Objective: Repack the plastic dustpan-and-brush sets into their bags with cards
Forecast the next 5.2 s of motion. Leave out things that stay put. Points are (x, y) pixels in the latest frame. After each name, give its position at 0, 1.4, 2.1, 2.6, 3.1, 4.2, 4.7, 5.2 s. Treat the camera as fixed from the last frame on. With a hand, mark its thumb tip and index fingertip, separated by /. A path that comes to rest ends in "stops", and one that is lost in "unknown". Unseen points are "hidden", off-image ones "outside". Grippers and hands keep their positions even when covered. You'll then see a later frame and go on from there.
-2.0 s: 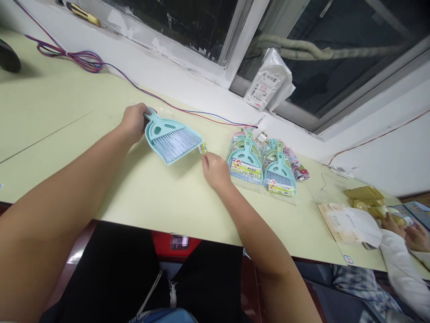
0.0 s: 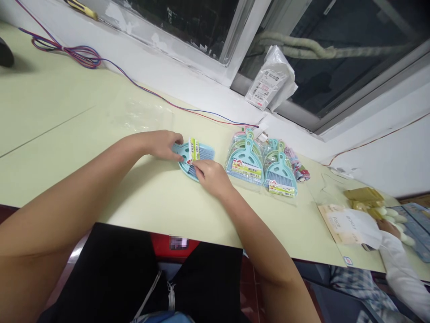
teal dustpan and brush set: (192, 157) (190, 152) (190, 151) (187, 152) (189, 155) (203, 148) (208, 147) (209, 147)
green printed label card: (193, 152) (192, 151) (193, 150) (193, 154) (196, 156) (209, 149) stops
clear plastic bag: (146, 116) (146, 116) (146, 116) (146, 116) (146, 116) (146, 116) (151, 125) (157, 127)
left hand: (183, 158)/(183, 143) (181, 155)/(191, 147) (182, 155)/(190, 143) (175, 158)/(183, 129) (171, 158)/(183, 138) (157, 118)/(156, 110) (170, 144)/(170, 131) (175, 151)/(180, 141)
right hand: (197, 168)/(190, 166) (199, 167)/(190, 166) (193, 169)/(188, 168) (201, 162)/(196, 160) (205, 159)/(200, 158) (222, 153)/(220, 152) (225, 151)/(224, 150) (224, 151)/(224, 150)

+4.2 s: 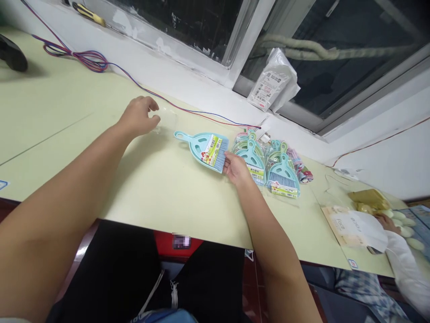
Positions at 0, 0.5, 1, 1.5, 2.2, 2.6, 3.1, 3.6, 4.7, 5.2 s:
green printed label card: (212, 150) (214, 148) (214, 148) (213, 150) (208, 152) (209, 152) (207, 153) stops
clear plastic bag: (160, 122) (157, 126) (163, 128) (162, 129) (176, 131) (177, 137) (178, 132) (184, 137) (190, 145) (192, 146)
left hand: (162, 119)/(161, 112) (174, 145)/(174, 132) (178, 151)/(183, 142) (176, 140)/(180, 134) (190, 142)/(192, 134) (189, 144)/(191, 137) (189, 146)/(191, 139) (198, 146)/(199, 139) (173, 122)/(172, 125) (177, 128)/(176, 127)
right hand: (224, 154)/(223, 152) (228, 152)/(226, 151) (227, 152)/(227, 151) (226, 153)/(225, 153) (222, 154)/(220, 154) (222, 155)/(220, 155) (221, 156)/(218, 155) (217, 156)/(215, 155) stops

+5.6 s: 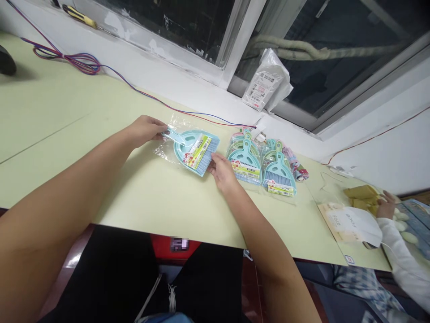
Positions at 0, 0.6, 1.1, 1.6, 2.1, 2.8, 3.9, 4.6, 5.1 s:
teal dustpan and brush set: (195, 150) (193, 150) (193, 150) (189, 148) (185, 145) (181, 143) (179, 148) stops
green printed label card: (198, 152) (196, 152) (196, 152) (192, 150) (188, 146) (183, 146) (181, 151) stops
left hand: (170, 131)/(169, 130) (168, 130)/(168, 130) (168, 131)/(168, 132) (165, 130)/(163, 129) (159, 126)/(159, 127) (157, 126)/(155, 127) (161, 128)/(158, 128) (158, 127)/(158, 128) (157, 126)/(157, 128)
right hand: (212, 154)/(210, 154) (211, 156)/(209, 154) (212, 155)/(211, 154) (212, 155)/(211, 154) (213, 156)/(215, 154) (204, 163)/(211, 158) (203, 168)/(208, 165) stops

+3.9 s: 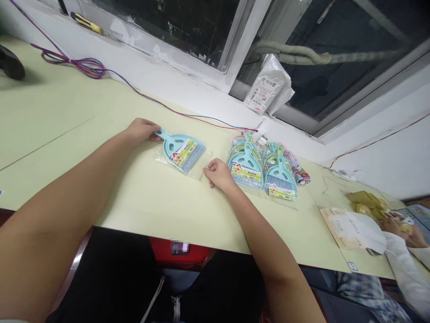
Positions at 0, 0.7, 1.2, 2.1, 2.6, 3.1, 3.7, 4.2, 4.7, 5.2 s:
teal dustpan and brush set: (181, 151) (181, 150) (180, 151) (179, 150) (186, 160) (195, 181) (211, 163) (221, 159) (222, 156) (219, 149)
green printed label card: (183, 153) (184, 153) (184, 154) (182, 153) (187, 163) (196, 184) (209, 166) (220, 160) (221, 158) (218, 150)
clear plastic bag: (183, 153) (183, 153) (183, 153) (181, 152) (187, 164) (196, 185) (210, 168) (220, 164) (221, 161) (218, 154)
left hand: (164, 131)/(161, 131) (161, 130)/(161, 131) (160, 129)/(160, 131) (157, 128)/(156, 130) (169, 130)/(168, 131) (188, 146)/(188, 147) (187, 131)/(183, 138) (197, 178)/(202, 174) (200, 169)/(201, 173) (219, 176)/(216, 181)
right hand: (205, 171)/(210, 168) (205, 171)/(208, 168) (206, 171)/(208, 168) (207, 174)/(207, 168) (219, 143)/(216, 145) (177, 153)/(189, 154) (211, 140)/(220, 138) (229, 138)/(237, 137) (232, 135)/(239, 134) (230, 129)/(238, 130)

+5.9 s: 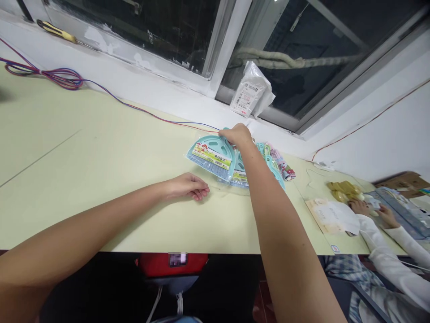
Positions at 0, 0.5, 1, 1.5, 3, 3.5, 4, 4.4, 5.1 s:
teal dustpan and brush set: (214, 155) (246, 175) (262, 183) (237, 176) stops
green printed label card: (212, 156) (245, 179) (261, 186) (236, 182) stops
clear plastic bag: (213, 161) (245, 180) (262, 187) (236, 180) stops
left hand: (211, 187)/(209, 193) (188, 164)/(183, 170) (187, 163)/(183, 169) (187, 163)/(183, 170) (187, 165)/(185, 171) (187, 166)/(185, 171) (184, 158)/(182, 165) (180, 152)/(178, 160) (174, 148)/(173, 154)
right hand: (221, 136)/(229, 136) (243, 156)/(252, 156) (258, 165)/(266, 165) (239, 159)/(246, 161) unknown

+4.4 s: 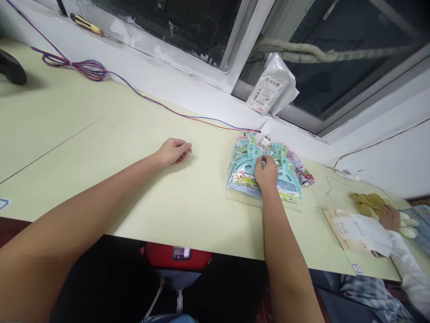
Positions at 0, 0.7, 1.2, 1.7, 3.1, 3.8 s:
teal dustpan and brush set: (247, 176) (247, 176) (247, 176) (247, 176) (207, 188) (193, 192)
green printed label card: (246, 179) (246, 179) (246, 179) (246, 179) (205, 192) (192, 196)
clear plastic bag: (247, 179) (247, 179) (247, 179) (247, 179) (205, 193) (192, 196)
left hand: (192, 146)/(190, 153) (186, 140)/(185, 147) (179, 131)/(181, 137) (181, 135)/(182, 139) (205, 158)/(204, 158) (201, 156)/(200, 148)
right hand: (260, 159)/(261, 156) (267, 159)/(265, 159) (267, 160)/(264, 160) (259, 160)/(260, 157) (219, 165)/(220, 161) (208, 174)/(206, 163)

